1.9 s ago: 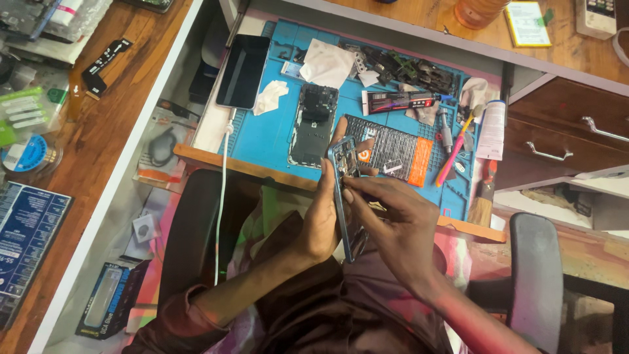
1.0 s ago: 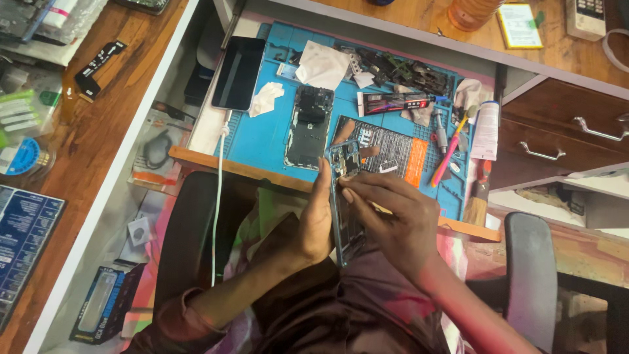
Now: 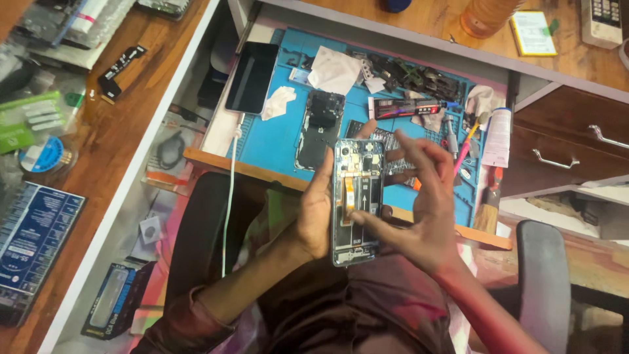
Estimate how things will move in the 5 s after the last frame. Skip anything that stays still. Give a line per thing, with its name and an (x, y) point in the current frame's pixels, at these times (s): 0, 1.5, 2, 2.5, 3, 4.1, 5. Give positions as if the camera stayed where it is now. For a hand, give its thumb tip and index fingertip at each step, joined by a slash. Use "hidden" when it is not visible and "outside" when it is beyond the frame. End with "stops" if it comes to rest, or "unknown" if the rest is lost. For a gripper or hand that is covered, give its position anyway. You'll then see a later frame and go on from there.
opened blue smartphone: (357, 203) (376, 224) (374, 224) (374, 218) (380, 209) (375, 200) (373, 200)
left hand: (323, 147)/(373, 125) (353, 168)/(412, 169) (352, 165)/(409, 159) (347, 167)/(384, 147) (373, 213)/(384, 146) (376, 208)/(381, 141) (377, 211)/(379, 138)
right hand: (357, 213)/(398, 141) (375, 210)/(387, 157) (373, 208)/(376, 185) (373, 201)/(383, 166) (384, 190)/(406, 147) (386, 181)/(390, 169) (382, 183)/(389, 171)

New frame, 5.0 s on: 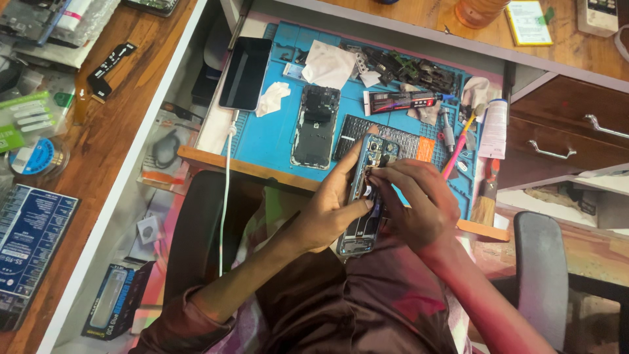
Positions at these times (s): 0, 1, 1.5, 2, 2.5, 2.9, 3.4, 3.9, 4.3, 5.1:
left hand: (372, 207)/(373, 134) (371, 209)/(373, 133) (369, 206)/(370, 131) (369, 208)/(365, 142) (370, 199)/(367, 127) (368, 186)/(363, 129) (367, 180)/(363, 126) (366, 178)/(360, 126) (365, 175)/(364, 130) (361, 178)/(357, 131)
right hand: (376, 179)/(382, 167) (376, 179)/(379, 169) (377, 182)/(376, 167) (385, 191)/(375, 168) (380, 183)/(378, 168) (387, 188)/(374, 168) (386, 189)/(373, 169) (387, 189)/(372, 167) (386, 191)/(370, 167) (388, 204)/(368, 175)

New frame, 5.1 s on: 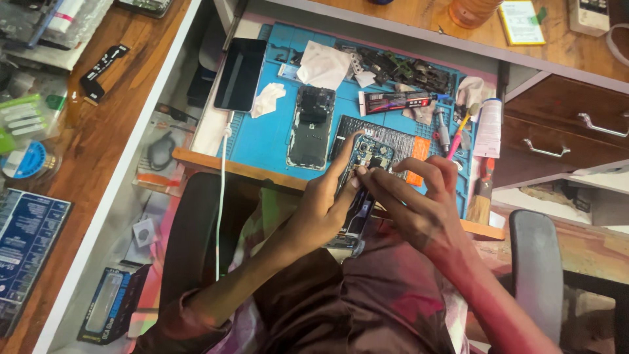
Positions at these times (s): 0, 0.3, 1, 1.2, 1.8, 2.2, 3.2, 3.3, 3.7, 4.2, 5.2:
opened blue smartphone: (360, 197) (362, 197) (358, 199) (349, 188) (296, 146) (307, 153) (332, 166) (334, 168) (343, 177) (345, 180) (329, 177)
white battery with yellow edges: (522, 23) (522, 23) (522, 23) (522, 23) (522, 23) (522, 23) (356, 181) (343, 189) (337, 194) (342, 194) (313, 199)
left hand: (359, 178)/(355, 132) (357, 180)/(355, 134) (357, 180)/(351, 137) (348, 168)/(341, 128) (285, 124)/(275, 91) (300, 133)/(290, 98) (329, 150)/(316, 108) (328, 150)/(316, 109) (308, 146)/(330, 115) (312, 151)/(332, 117) (331, 168)/(309, 114)
right hand: (387, 204)/(366, 176) (382, 202)/(363, 179) (379, 202)/(358, 175) (392, 184)/(380, 160) (382, 174)/(391, 123) (491, 79)/(512, 79) (379, 176)/(377, 173) (362, 187)/(358, 178) (352, 193)/(352, 181) (357, 191)/(373, 194) (349, 192)/(359, 190)

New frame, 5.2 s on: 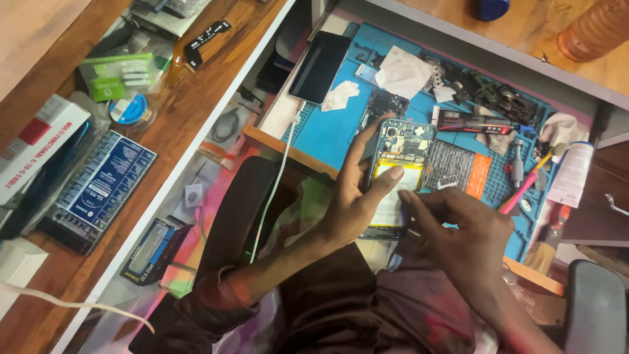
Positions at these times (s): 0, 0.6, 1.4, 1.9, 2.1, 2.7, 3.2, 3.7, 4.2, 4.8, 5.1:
opened blue smartphone: (395, 180) (398, 184) (399, 186) (394, 183) (398, 186) (404, 194) (402, 193) (385, 180) (384, 187) (389, 190) (392, 190)
white battery with yellow edges: (392, 195) (393, 200) (397, 201) (393, 200) (395, 202) (401, 206) (400, 205) (386, 192) (388, 196) hidden hidden
left hand: (399, 172)/(387, 117) (400, 180)/(392, 123) (401, 183)/(390, 127) (398, 179)/(386, 125) (402, 183)/(395, 128) (405, 191)/(403, 138) (407, 190)/(404, 141) (385, 173)/(379, 133) (365, 174)/(386, 128) (402, 180)/(398, 122) (406, 183)/(398, 123)
right hand: (408, 199)/(419, 198) (423, 174)/(424, 156) (424, 171)/(423, 152) (422, 173)/(419, 157) (420, 170)/(421, 159) (406, 182)/(412, 155) (401, 182)/(404, 157) (397, 195)/(413, 161) (381, 206)/(387, 164) (411, 191)/(406, 171) (411, 191)/(407, 171)

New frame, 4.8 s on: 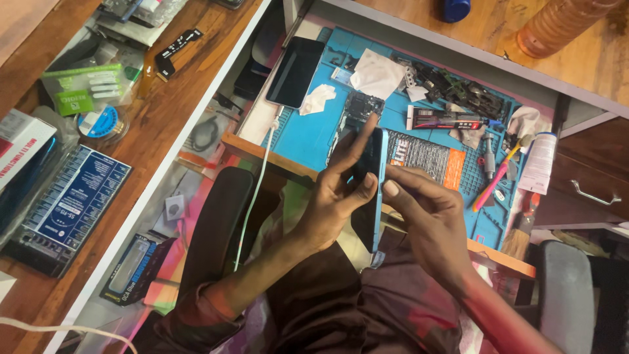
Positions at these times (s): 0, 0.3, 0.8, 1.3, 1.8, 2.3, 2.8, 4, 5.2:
left hand: (380, 181)/(374, 123) (384, 183)/(374, 124) (380, 180)/(371, 125) (382, 180)/(371, 126) (378, 179)/(370, 127) (378, 179)/(369, 128) (377, 178)/(368, 128) (369, 185)/(355, 124) (372, 174)/(365, 124)

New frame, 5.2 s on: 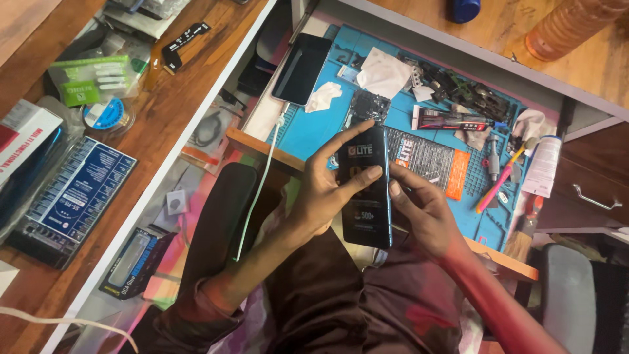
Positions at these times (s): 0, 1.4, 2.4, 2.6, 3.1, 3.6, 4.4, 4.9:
opened blue smartphone: (366, 187) (363, 214) (362, 213) (361, 211) stops
left hand: (378, 173)/(371, 124) (351, 172)/(390, 143) (352, 171)/(389, 140) (350, 170)/(387, 138) (354, 169)/(389, 141) (341, 164)/(376, 132) stops
right hand: (394, 186)/(381, 166) (390, 197)/(395, 189) (387, 194)/(396, 185) (383, 201)/(385, 184) (375, 207)/(376, 188) (367, 211)/(368, 182) (369, 215)/(368, 182) (381, 201)/(381, 179)

